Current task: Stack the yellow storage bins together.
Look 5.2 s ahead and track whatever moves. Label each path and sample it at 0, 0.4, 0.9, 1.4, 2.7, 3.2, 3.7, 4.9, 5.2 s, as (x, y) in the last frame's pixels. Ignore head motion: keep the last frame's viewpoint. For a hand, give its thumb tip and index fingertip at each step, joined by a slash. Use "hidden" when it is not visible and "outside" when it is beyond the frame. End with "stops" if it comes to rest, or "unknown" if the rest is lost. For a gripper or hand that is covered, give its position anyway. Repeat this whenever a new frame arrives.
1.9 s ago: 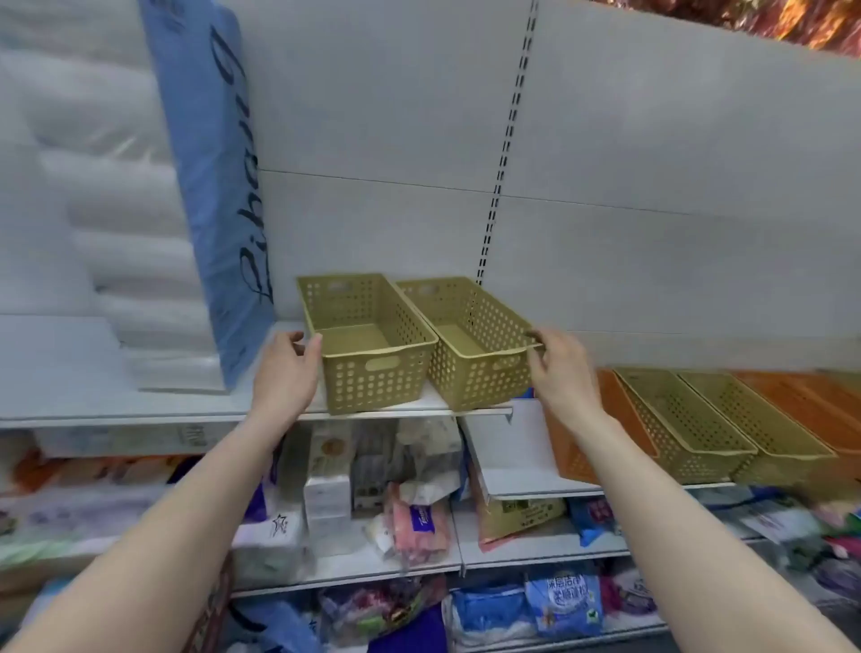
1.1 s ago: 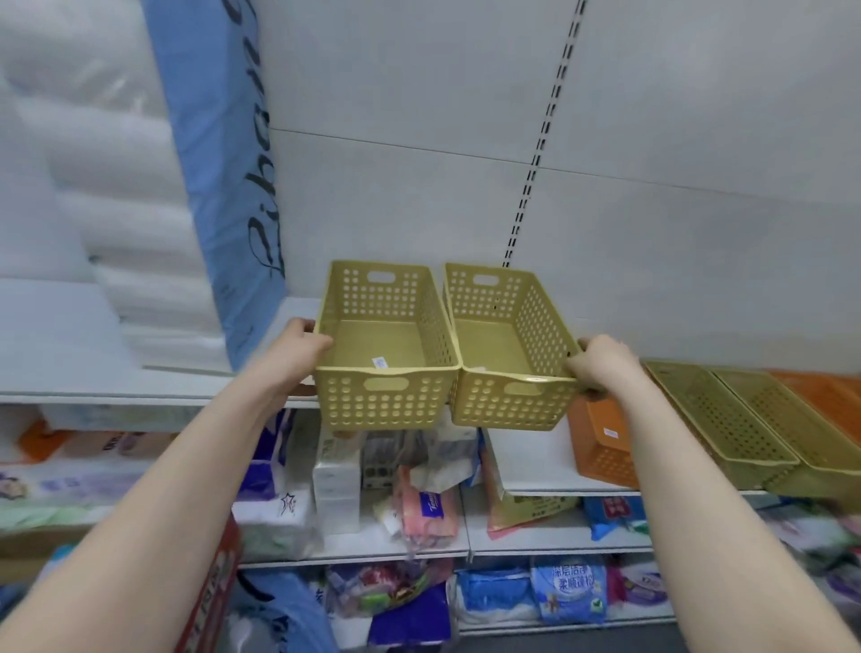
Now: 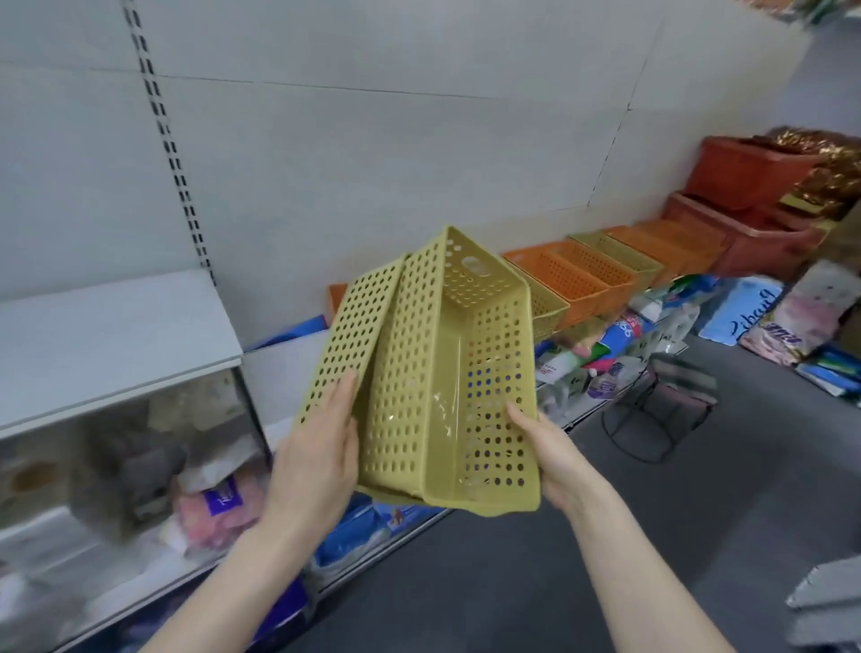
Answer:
yellow perforated storage bin: (352, 357) (458, 312) (469, 289) (455, 264) (441, 332) (439, 332) (448, 328) (489, 287) (560, 221)
yellow perforated storage bin: (455, 374) (532, 339) (478, 277) (458, 252) (445, 315) (446, 316) (452, 311) (497, 274) (570, 214)
yellow perforated storage bin: (472, 315) (472, 315) (472, 315) (472, 315) (472, 315) (462, 318) (469, 320) (492, 291) (558, 224)
yellow perforated storage bin: (545, 304) (545, 304) (545, 304) (545, 304) (510, 296) (508, 284) (499, 222) (516, 253) (589, 200)
left hand: (348, 424)/(353, 372) (501, 361)/(498, 321) (485, 279)/(478, 279) (455, 222)/(441, 236) (441, 300)/(432, 293) (446, 307)/(422, 281) (449, 286)/(450, 282) (492, 234)/(485, 234) (568, 209)/(566, 208)
right hand: (505, 404)/(490, 402) (585, 370)/(570, 363) (548, 269)/(540, 242) (516, 228)/(510, 226) (538, 279)/(533, 269) (541, 264)/(536, 259) (531, 213)/(526, 209) (556, 253)/(547, 249) (630, 213)/(622, 209)

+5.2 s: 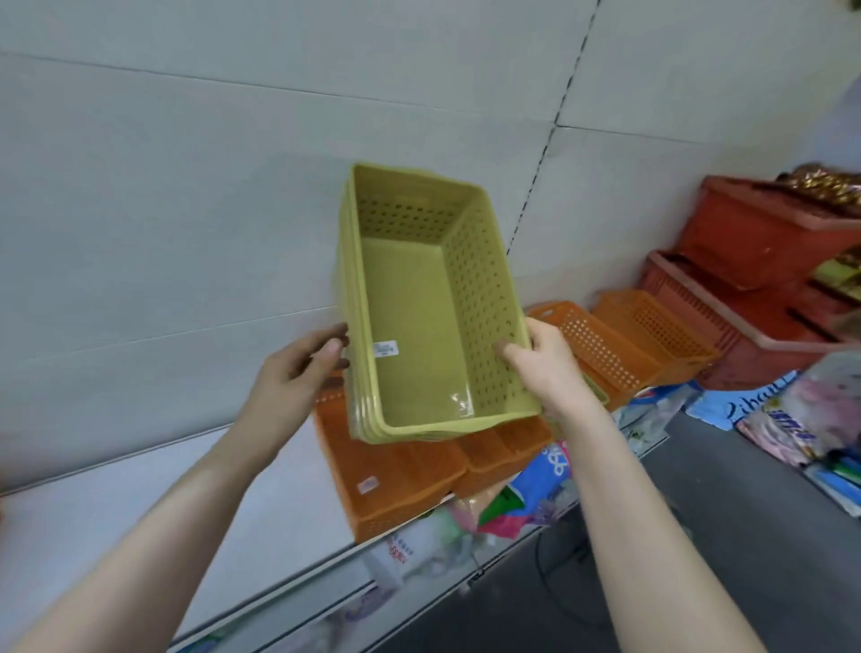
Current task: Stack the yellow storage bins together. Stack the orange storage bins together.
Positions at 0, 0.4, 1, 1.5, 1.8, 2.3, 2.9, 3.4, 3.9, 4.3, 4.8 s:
yellow perforated storage bin: (424, 312) (485, 323) (551, 334) (510, 373) (510, 372) (503, 367) stops
yellow perforated storage bin: (429, 308) (492, 317) (560, 326) (510, 363) (510, 361) (506, 355) stops
yellow perforated storage bin: (418, 318) (477, 330) (541, 344) (509, 385) (508, 384) (497, 378) stops
yellow perforated storage bin: (436, 303) (576, 308) (571, 315) (513, 349) (513, 347) (510, 338) stops
orange perforated storage bin: (383, 464) (383, 464) (383, 464) (383, 464) (383, 464) (344, 437) (268, 476) (193, 510) (196, 485) (54, 458) (25, 551)
orange perforated storage bin: (504, 451) (504, 451) (457, 409) (439, 409) (439, 409) (439, 409) (433, 409) (359, 436) stops
left hand: (336, 346)/(352, 333) (492, 387)/(497, 357) (477, 384)/(494, 371) (483, 353)/(463, 365) (497, 359)/(473, 376) (352, 475)/(318, 446) (204, 548)/(191, 537) (37, 624)/(4, 602) outside outside outside
right hand: (500, 350)/(490, 337) (637, 323)/(625, 310) (616, 327)/(609, 318) (559, 353)/(551, 346) (561, 352)/(547, 345) (502, 339)/(486, 311) (381, 432)/(379, 424) (276, 444)/(270, 410) (263, 458)/(248, 407) (158, 441)/(152, 374) (134, 514)/(124, 484)

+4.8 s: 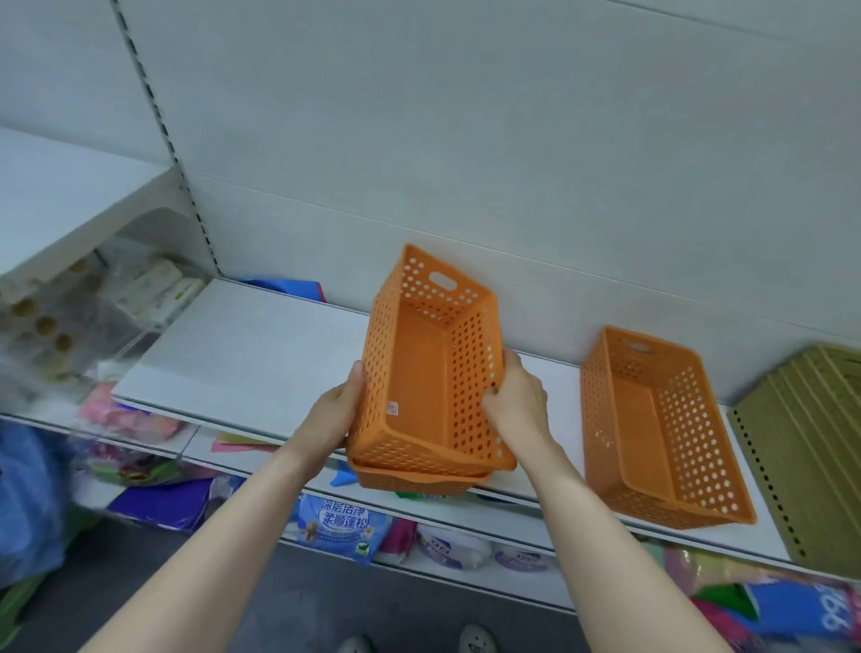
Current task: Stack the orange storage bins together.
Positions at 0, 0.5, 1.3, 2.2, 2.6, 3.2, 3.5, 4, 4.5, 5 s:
orange perforated storage bin: (417, 444) (446, 404) (723, 387) (695, 477) outside outside outside outside outside outside
orange perforated storage bin: (433, 366) (446, 383) (772, 372) (764, 482) outside outside outside outside outside outside
orange perforated storage bin: (662, 425) (662, 425) (662, 425) (742, 493) outside outside outside outside outside outside
left hand: (363, 360)/(393, 392) (390, 362)/(399, 372) (613, 366)/(603, 372) (679, 420)/(654, 425) (858, 610)/(797, 570) outside outside outside outside outside
right hand: (499, 384)/(492, 359) (490, 386)/(502, 367) (825, 407)/(814, 390) (800, 518)/(783, 505) outside outside outside outside outside outside

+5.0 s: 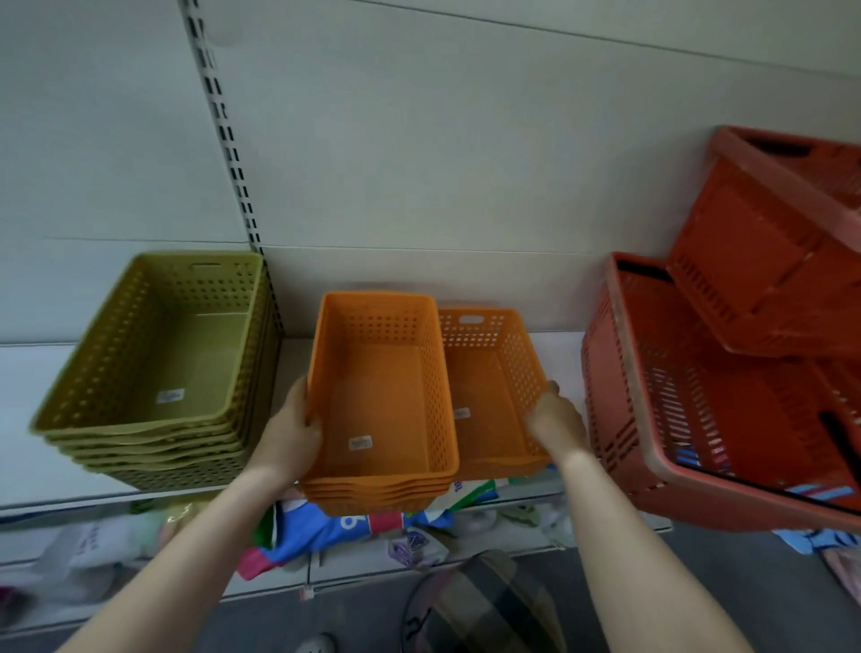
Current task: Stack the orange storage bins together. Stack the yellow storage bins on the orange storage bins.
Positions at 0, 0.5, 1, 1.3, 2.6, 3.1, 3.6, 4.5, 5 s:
yellow perforated storage bin: (168, 377) (168, 377) (168, 377) (168, 377) (233, 400) (241, 272) (454, 294) (447, 341) (423, 331)
yellow perforated storage bin: (161, 361) (161, 361) (161, 361) (161, 361) (231, 383) (241, 239) (466, 269) (456, 325) (429, 311)
yellow perforated storage bin: (175, 393) (175, 393) (175, 393) (175, 393) (236, 417) (241, 300) (442, 317) (439, 358) (420, 348)
yellow perforated storage bin: (156, 343) (156, 343) (156, 343) (156, 343) (227, 361) (240, 191) (484, 232) (466, 302) (437, 279)
yellow perforated storage bin: (183, 423) (183, 423) (183, 423) (183, 423) (238, 443) (239, 339) (426, 347) (431, 373) (417, 364)
orange perforated storage bin: (381, 399) (401, 389) (411, 394) (417, 401) (285, 410) (285, 410) (285, 410) (285, 410) (378, 389)
orange perforated storage bin: (381, 385) (399, 375) (409, 381) (415, 387) (277, 397) (277, 397) (277, 397) (277, 397) (379, 378)
orange perforated storage bin: (381, 412) (405, 401) (414, 406) (419, 413) (291, 424) (291, 424) (291, 424) (291, 424) (377, 400)
orange perforated storage bin: (381, 434) (408, 423) (417, 427) (422, 433) (299, 444) (299, 444) (299, 444) (299, 444) (372, 419)
orange perforated storage bin: (491, 390) (544, 224) (420, 351) (416, 368) (252, 380) (252, 380) (252, 380) (252, 380) (379, 367)
left hand: (321, 410)/(318, 372) (354, 374)/(353, 360) (338, 357)/(365, 374) (378, 385)/(370, 369) (45, 366)/(52, 356) outside (302, 142)/(335, 160) (333, 232)/(338, 240) (275, 306)/(262, 283)
right hand: (544, 410)/(550, 392) (638, 267)/(641, 260) (500, 358)/(484, 357) (493, 378)/(483, 366) (271, 406)/(301, 380) (288, 238)/(258, 257) (425, 311)/(491, 297) (444, 377)/(484, 393) (514, 311)/(525, 315)

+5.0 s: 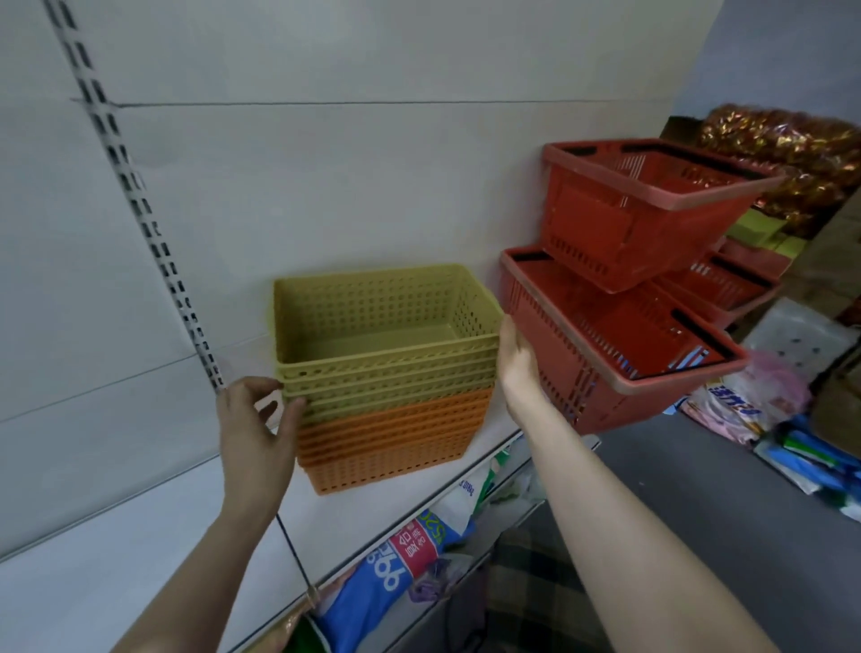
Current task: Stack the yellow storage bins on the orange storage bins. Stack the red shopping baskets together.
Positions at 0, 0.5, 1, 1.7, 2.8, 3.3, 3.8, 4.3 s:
yellow perforated storage bin: (390, 370) (330, 364) stops
yellow perforated storage bin: (389, 350) (328, 343) stops
yellow perforated storage bin: (391, 386) (331, 383) stops
yellow perforated storage bin: (387, 319) (319, 316) stops
yellow perforated storage bin: (393, 403) (333, 400) stops
orange perforated storage bin: (393, 436) (341, 436) stops
orange perforated storage bin: (393, 425) (341, 425) stops
orange perforated storage bin: (393, 447) (356, 443) stops
orange perforated storage bin: (393, 467) (354, 462) stops
orange perforated storage bin: (393, 415) (340, 414) stops
red shopping basket: (646, 209) (646, 209) (666, 205) (633, 278) (584, 324) (580, 330) (576, 337) (600, 340)
red shopping basket: (619, 339) (619, 339) (633, 334) (641, 397) (596, 354) (602, 348) (609, 341) (627, 347)
red shopping basket: (720, 289) (720, 289) (720, 289) (720, 289) (720, 289) (688, 278) (665, 283) (751, 241)
left hand: (298, 399)/(275, 383) (506, 334)/(518, 309) (614, 350)/(602, 358) (593, 361)/(602, 363) (589, 330)/(563, 338) unknown
right hand: (505, 319)/(501, 319) (768, 202)/(777, 213) (694, 198)/(684, 195) (756, 288)/(742, 282) (686, 314)/(664, 292) (734, 268)/(736, 254) (722, 267)/(715, 265) (785, 183)/(770, 176)

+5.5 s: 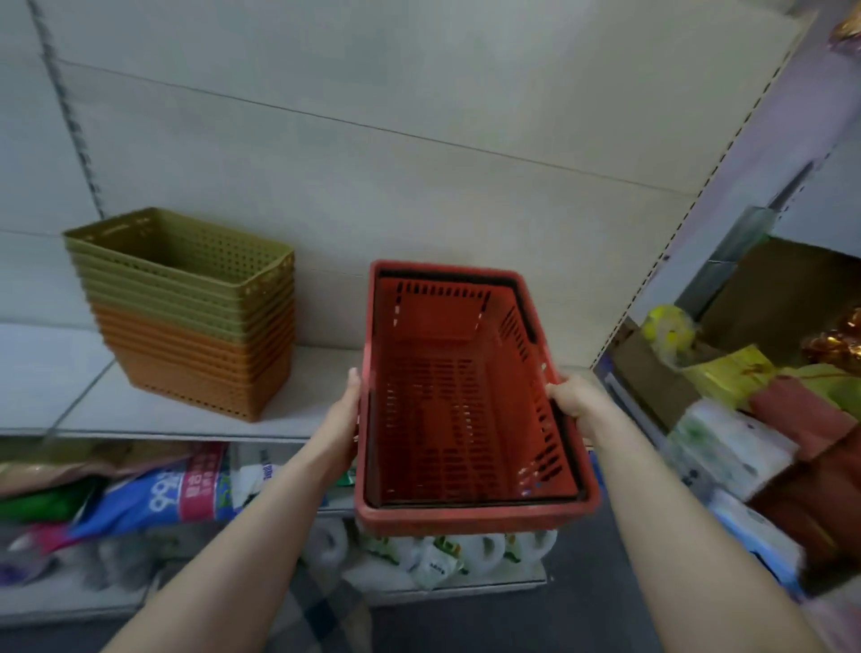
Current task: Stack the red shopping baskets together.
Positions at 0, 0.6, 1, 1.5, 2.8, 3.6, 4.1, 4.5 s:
red shopping basket: (464, 404) (466, 399) (472, 417) (396, 512) outside outside outside outside
red shopping basket: (464, 415) (466, 408) (473, 422) (398, 519) outside outside outside outside
red shopping basket: (464, 393) (473, 375) (489, 389) (423, 510) hidden outside outside outside
left hand: (358, 369)/(397, 399) (398, 366)/(399, 387) (385, 376)/(384, 367) (263, 498)/(270, 474) unknown
right hand: (539, 385)/(536, 390) (532, 354)/(533, 347) (520, 370)/(512, 368) (472, 435)/(463, 420) outside outside outside outside

